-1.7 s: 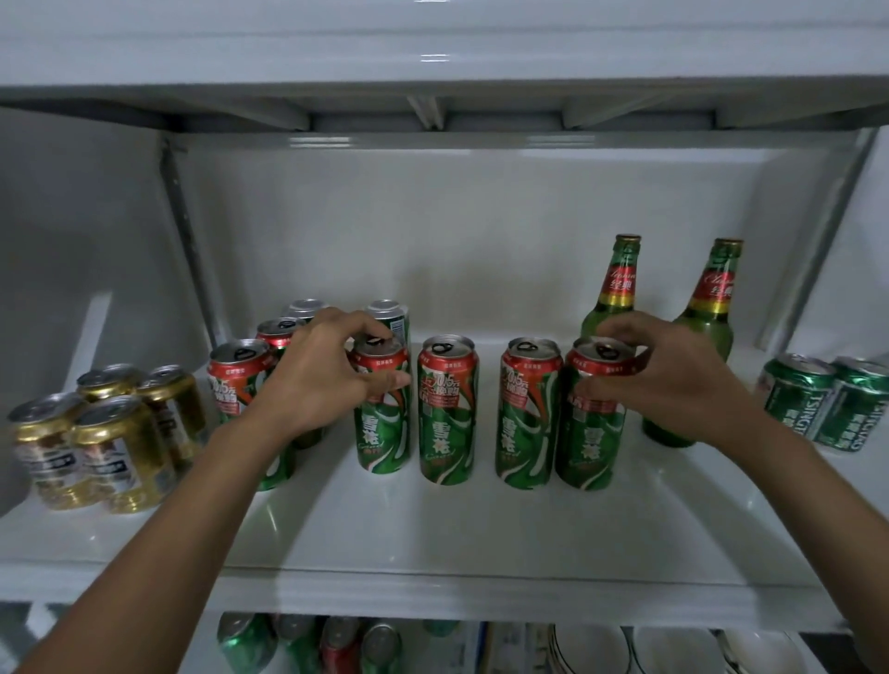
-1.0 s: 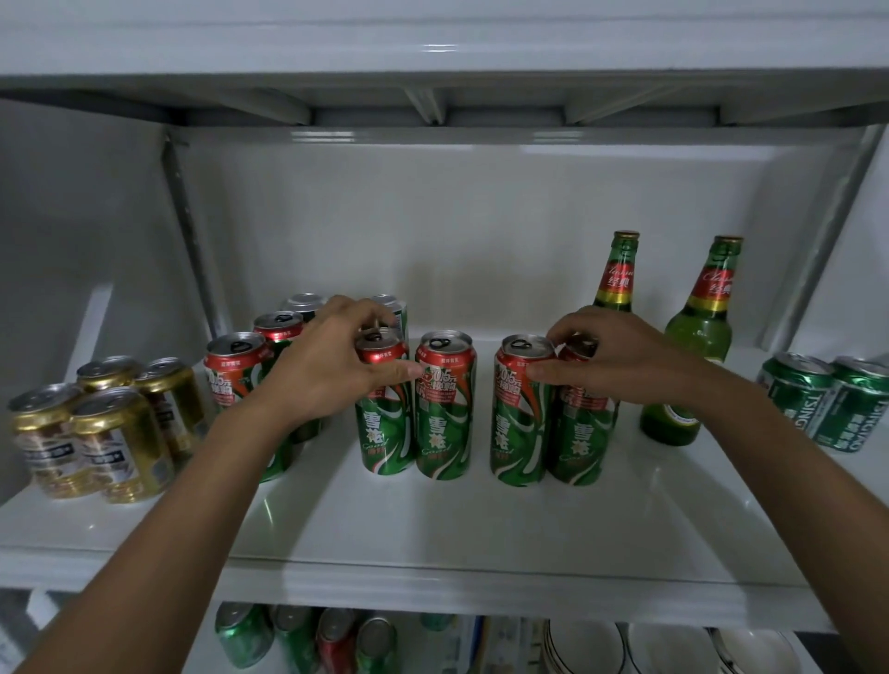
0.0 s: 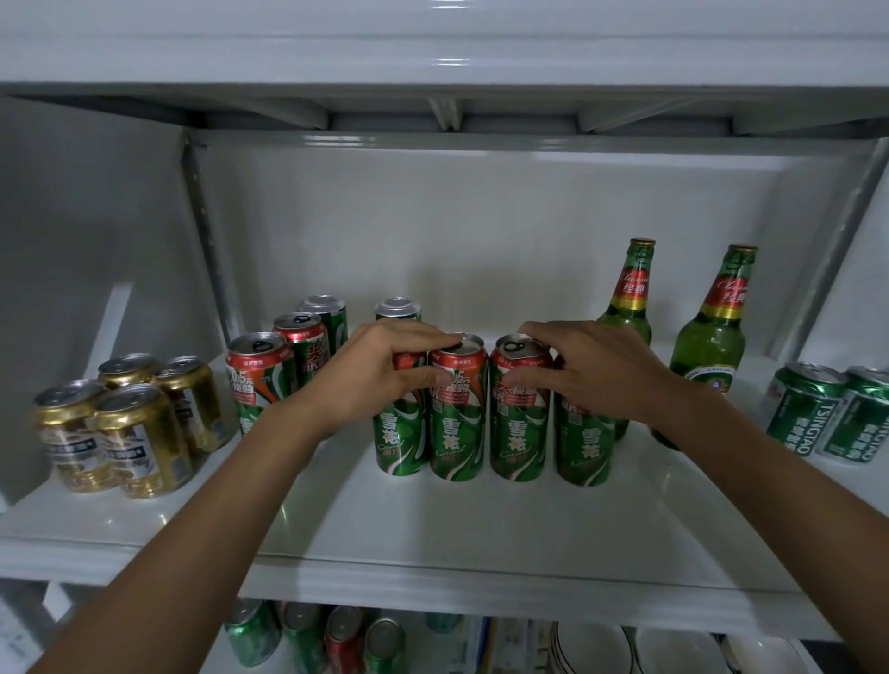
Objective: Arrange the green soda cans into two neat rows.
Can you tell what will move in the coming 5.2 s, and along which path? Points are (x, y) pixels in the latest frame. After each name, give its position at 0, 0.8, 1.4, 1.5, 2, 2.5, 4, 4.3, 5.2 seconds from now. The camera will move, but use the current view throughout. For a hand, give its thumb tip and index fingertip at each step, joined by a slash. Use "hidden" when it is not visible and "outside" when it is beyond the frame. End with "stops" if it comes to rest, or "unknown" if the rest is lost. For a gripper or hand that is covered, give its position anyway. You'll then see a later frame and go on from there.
tall green and red can: (457, 409) (458, 410) (464, 348) stops
tall green and red can: (265, 393) (265, 393) (265, 393) (265, 393) (239, 407) (240, 408) (363, 447) (363, 447) (355, 433)
tall green and red can: (397, 311) (397, 311) (397, 311) (397, 311) (392, 340) (399, 308) (479, 418) (450, 448) (455, 445)
left hand: (446, 375)/(461, 330) (448, 379)/(461, 332) (273, 269)/(293, 257) (240, 294)/(252, 273) (265, 385)/(268, 340) (278, 386)/(260, 332) (487, 404)/(518, 340) (458, 441)/(504, 373) (372, 494)/(342, 402)
right hand: (514, 374)/(517, 347) (542, 319)/(539, 306) (549, 262)/(524, 282) (508, 243)/(494, 260) (373, 335)/(376, 302) (398, 293)/(390, 255) (551, 474)/(566, 439) (598, 481)/(603, 478) (435, 512)/(460, 465)

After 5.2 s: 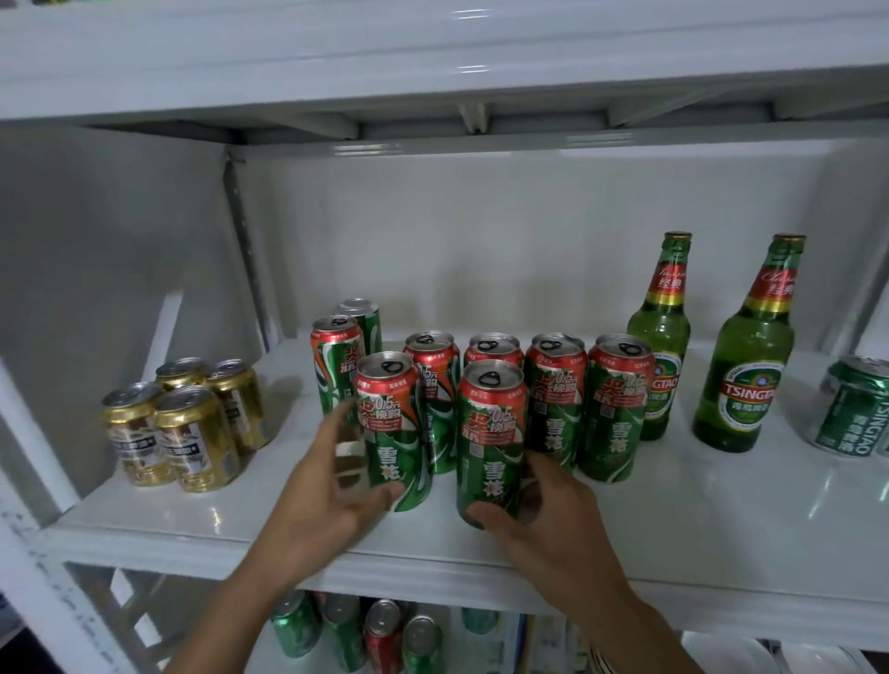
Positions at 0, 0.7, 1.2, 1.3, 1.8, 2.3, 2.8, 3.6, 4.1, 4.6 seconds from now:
tall green and red can: (393, 431) (423, 435) stops
tall green and red can: (338, 372) (338, 372) (338, 372) (338, 372) (338, 372) (338, 372) (341, 379) (306, 391) (296, 394) (290, 393)
tall green and red can: (361, 331) (361, 331) (361, 331) (361, 331) (361, 331) (361, 331) (361, 331) (351, 360) (365, 360) (395, 259)
left hand: (410, 491)/(379, 401) (446, 496)/(409, 423) (447, 494)/(420, 424) (450, 495)/(419, 422) (342, 411)/(336, 385) (323, 384)/(327, 365) (354, 352)/(337, 301) (312, 368)/(315, 335) (307, 370)/(311, 333) (314, 370)/(304, 340)
right hand: (472, 509)/(496, 463) (469, 485)/(494, 438) (472, 486)/(495, 444) (474, 486)/(495, 446) (539, 476)/(545, 479) (572, 464)/(580, 480) (591, 464)/(599, 464) (362, 346)/(331, 331) (395, 359)/(363, 329) (432, 287)/(423, 239)

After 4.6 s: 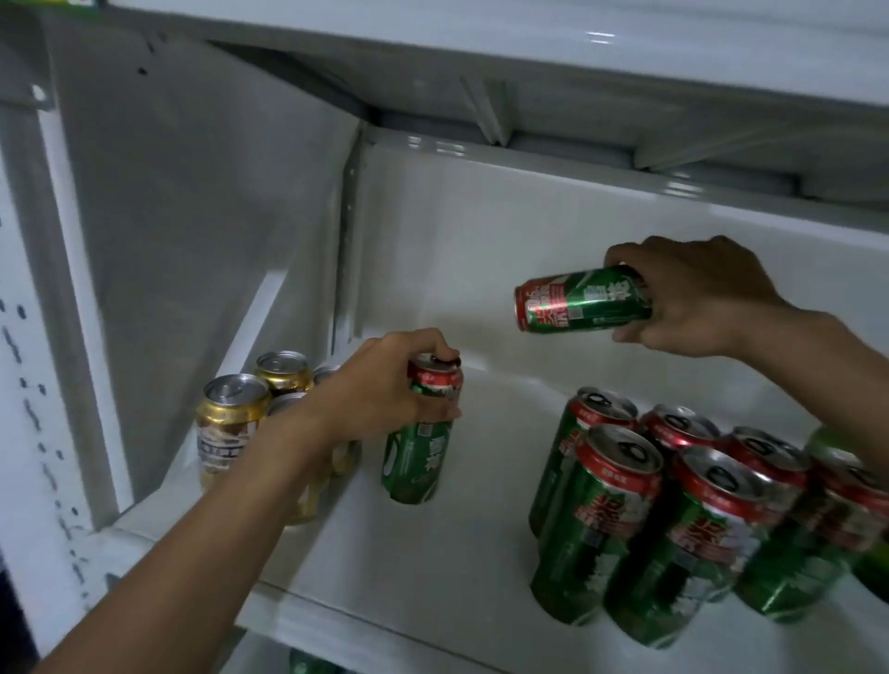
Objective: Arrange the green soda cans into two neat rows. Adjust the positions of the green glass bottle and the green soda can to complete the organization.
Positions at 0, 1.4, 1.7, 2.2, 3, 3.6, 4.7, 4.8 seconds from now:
tall green and red can: (421, 429) outside (839, 617) (832, 620) (803, 600) (868, 648) stops
tall green and red can: (583, 300) outside outside (851, 602) (862, 604) outside stops
green Tsingtao glass bottle: (868, 464) (868, 464) (868, 464) (868, 464) (868, 464) (868, 464) (875, 473) (885, 477)
left hand: (460, 411)/(454, 371) outside outside (872, 597)/outside (799, 635)/(811, 491) outside outside outside
right hand: (609, 341)/(608, 282) outside outside (809, 663)/(872, 594) (814, 669)/(843, 537) outside outside outside

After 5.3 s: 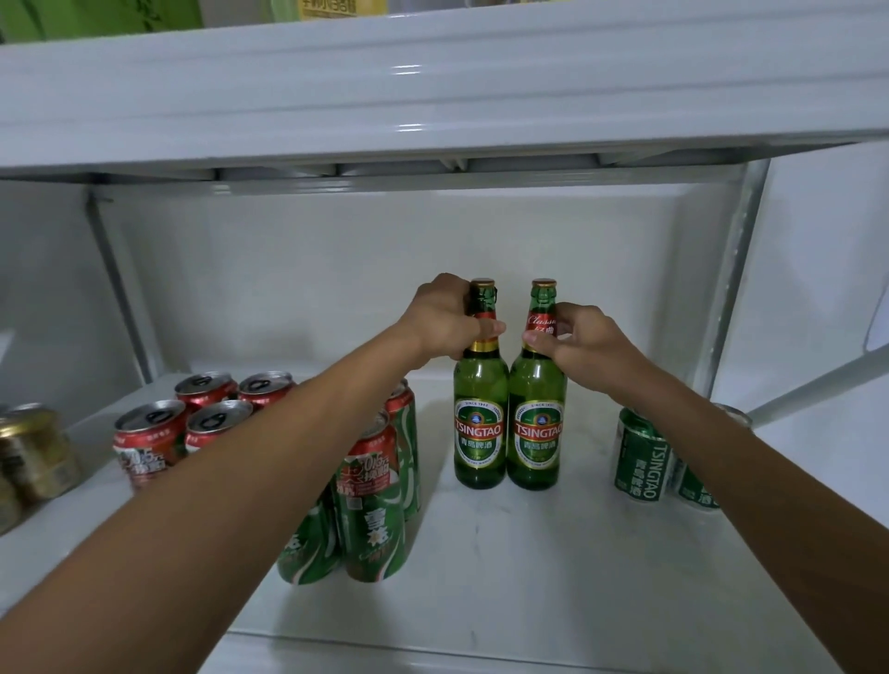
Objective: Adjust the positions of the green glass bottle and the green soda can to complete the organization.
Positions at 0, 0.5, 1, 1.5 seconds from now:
short green Tsingtao can: (703, 470) (703, 470) (720, 457) (722, 456)
left hand: (504, 328)/(484, 322) (520, 322)/(485, 311) (675, 432)/(680, 387) (684, 445)/(663, 402)
right hand: (522, 330)/(529, 332) (544, 323)/(541, 309) (694, 452)/(700, 400) (703, 454)/(700, 406)

